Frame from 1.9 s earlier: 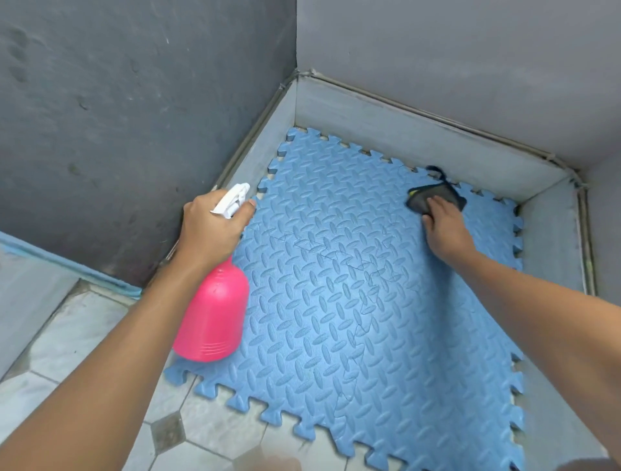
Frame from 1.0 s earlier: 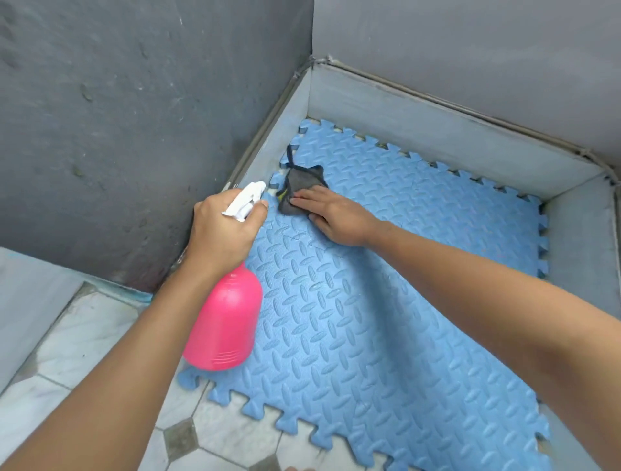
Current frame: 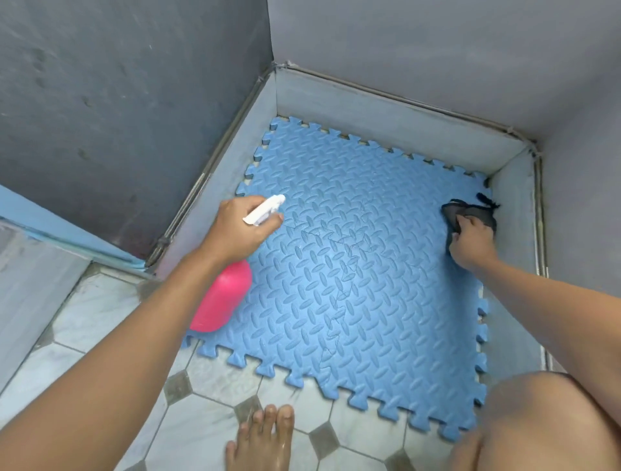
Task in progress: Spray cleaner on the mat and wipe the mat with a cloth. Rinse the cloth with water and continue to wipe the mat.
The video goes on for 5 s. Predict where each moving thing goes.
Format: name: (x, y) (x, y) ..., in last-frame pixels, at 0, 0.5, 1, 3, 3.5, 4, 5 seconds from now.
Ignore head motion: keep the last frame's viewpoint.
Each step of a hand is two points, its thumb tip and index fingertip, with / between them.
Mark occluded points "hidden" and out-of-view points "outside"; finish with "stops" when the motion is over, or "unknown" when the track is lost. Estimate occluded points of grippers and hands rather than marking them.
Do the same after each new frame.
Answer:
pink spray bottle: (224, 286) (201, 320) (192, 318) hidden (97, 394) stops
dark grey and yellow cloth: (469, 217) (356, 201) (372, 180) (284, 216) (280, 253) outside (406, 2)
left hand: (279, 214)/(266, 224) (263, 238)/(237, 257) (243, 225)/(228, 244) unknown
right hand: (459, 237)/(466, 220) (348, 226)/(345, 208) (371, 199)/(369, 188) (280, 241)/(278, 226) (285, 227)/(268, 228) outside outside

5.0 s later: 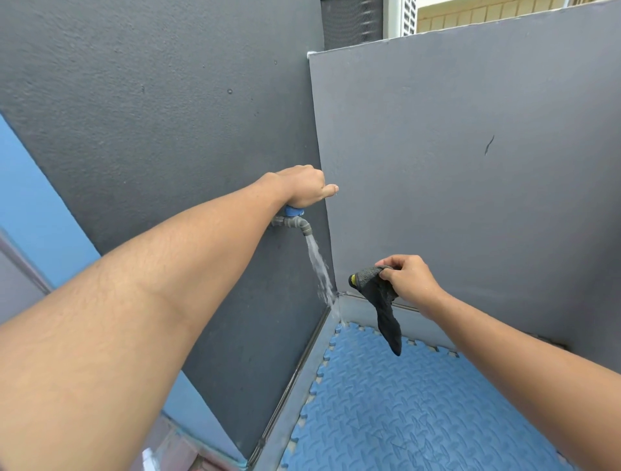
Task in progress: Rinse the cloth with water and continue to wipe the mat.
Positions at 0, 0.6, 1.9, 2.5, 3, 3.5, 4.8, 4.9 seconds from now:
dark grey and yellow cloth: (380, 301) (388, 323) (404, 455) outside (497, 420) (348, 449) (468, 407) (516, 422)
blue tap handle: (294, 210) (293, 225) hidden hidden hidden hidden hidden hidden
left hand: (335, 184)/(304, 195) (339, 199)/(305, 208) outside outside stops
right hand: (384, 271)/(376, 270) (396, 291)/(384, 289) (423, 429)/(420, 423) outside (498, 428)/(512, 426) (360, 450)/(359, 435) (478, 419)/(487, 408) (524, 437)/(541, 427)

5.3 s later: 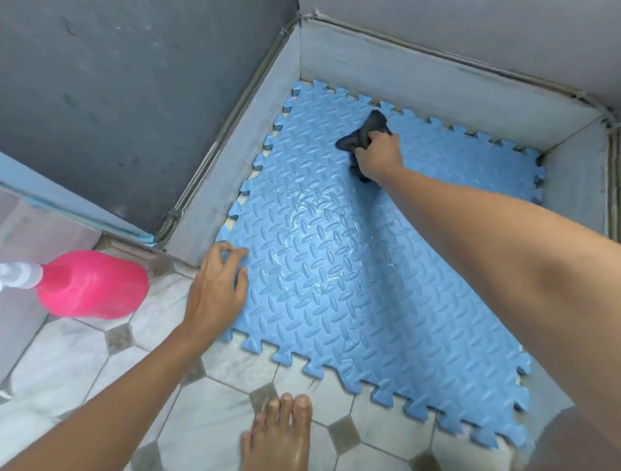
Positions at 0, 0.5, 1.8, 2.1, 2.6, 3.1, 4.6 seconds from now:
dark grey and yellow cloth: (365, 142) (270, 325) (500, 240) (442, 252) (482, 179) (374, 116) outside
left hand: (238, 273)/(240, 254) (202, 274)/(200, 277) (293, 236)/(283, 213) (292, 236)/(281, 211) (292, 236)/(281, 210) (291, 236)/(281, 211) (146, 297)/(180, 305)
right hand: (359, 150)/(367, 146) (319, 311)/(294, 300) (516, 246)/(501, 224) (429, 282)/(415, 264) (491, 198)/(494, 179) (360, 135)/(370, 126) (175, 346)/(151, 334)

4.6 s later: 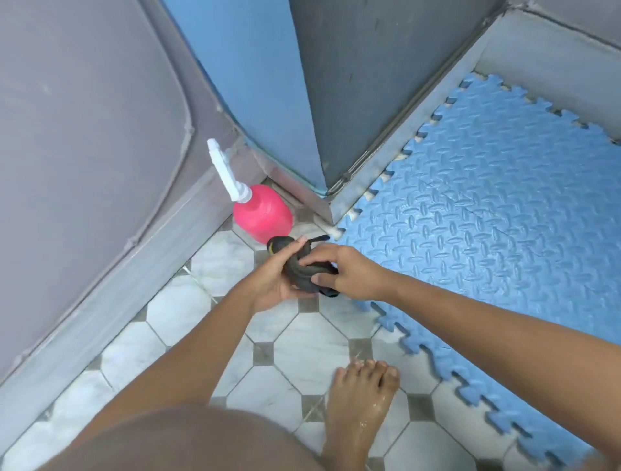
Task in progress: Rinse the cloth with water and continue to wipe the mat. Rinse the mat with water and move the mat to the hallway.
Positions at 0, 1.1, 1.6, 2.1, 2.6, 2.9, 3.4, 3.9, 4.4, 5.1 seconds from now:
blue foam puzzle mat: (514, 248) (522, 253) (550, 258) (562, 265) outside (579, 154) (524, 76) (474, 81) (510, 80) (503, 115)
dark grey and yellow cloth: (305, 265) (215, 255) stops
left hand: (309, 236)/(323, 251) (344, 254)/(330, 256) (394, 202)/(366, 179) (532, 49)/(439, 101) outside outside unknown
right hand: (315, 280)/(300, 265) (372, 238)/(367, 238) (444, 156)/(428, 147) outside unknown

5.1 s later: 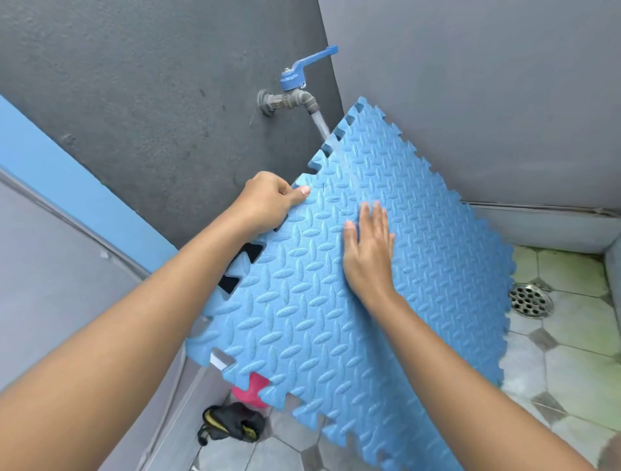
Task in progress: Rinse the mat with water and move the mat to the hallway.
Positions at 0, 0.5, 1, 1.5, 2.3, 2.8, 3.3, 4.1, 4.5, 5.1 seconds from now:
blue foam puzzle mat: (369, 282) (354, 287) (348, 280) (341, 275) (342, 279) (342, 276) (348, 282) (352, 297) (348, 280) (345, 276)
left hand: (309, 185)/(288, 212) (281, 174)/(270, 200) (281, 171)/(271, 198) (285, 168)/(280, 191) (281, 169)/(272, 190) (278, 169)/(272, 193) (278, 173)/(266, 196) (278, 177)/(269, 197) (277, 174)/(265, 202) (301, 185)/(285, 184)
right hand: (350, 223)/(365, 202) (337, 190)/(348, 167) (318, 120)/(325, 112) (337, 144)/(350, 135) (343, 199)/(356, 184) (413, 274)/(429, 269) (291, 316)/(304, 270) (320, 57)/(321, 113) (331, 40)/(327, 70) (318, 75)/(305, 85)

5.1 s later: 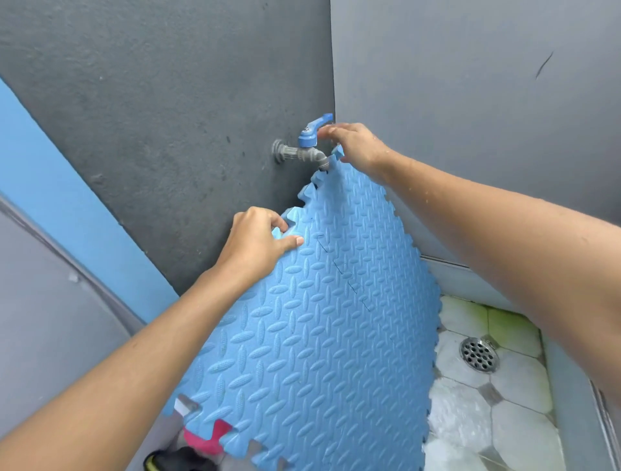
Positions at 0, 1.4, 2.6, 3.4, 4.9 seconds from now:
blue foam puzzle mat: (335, 330) hidden hidden hidden outside

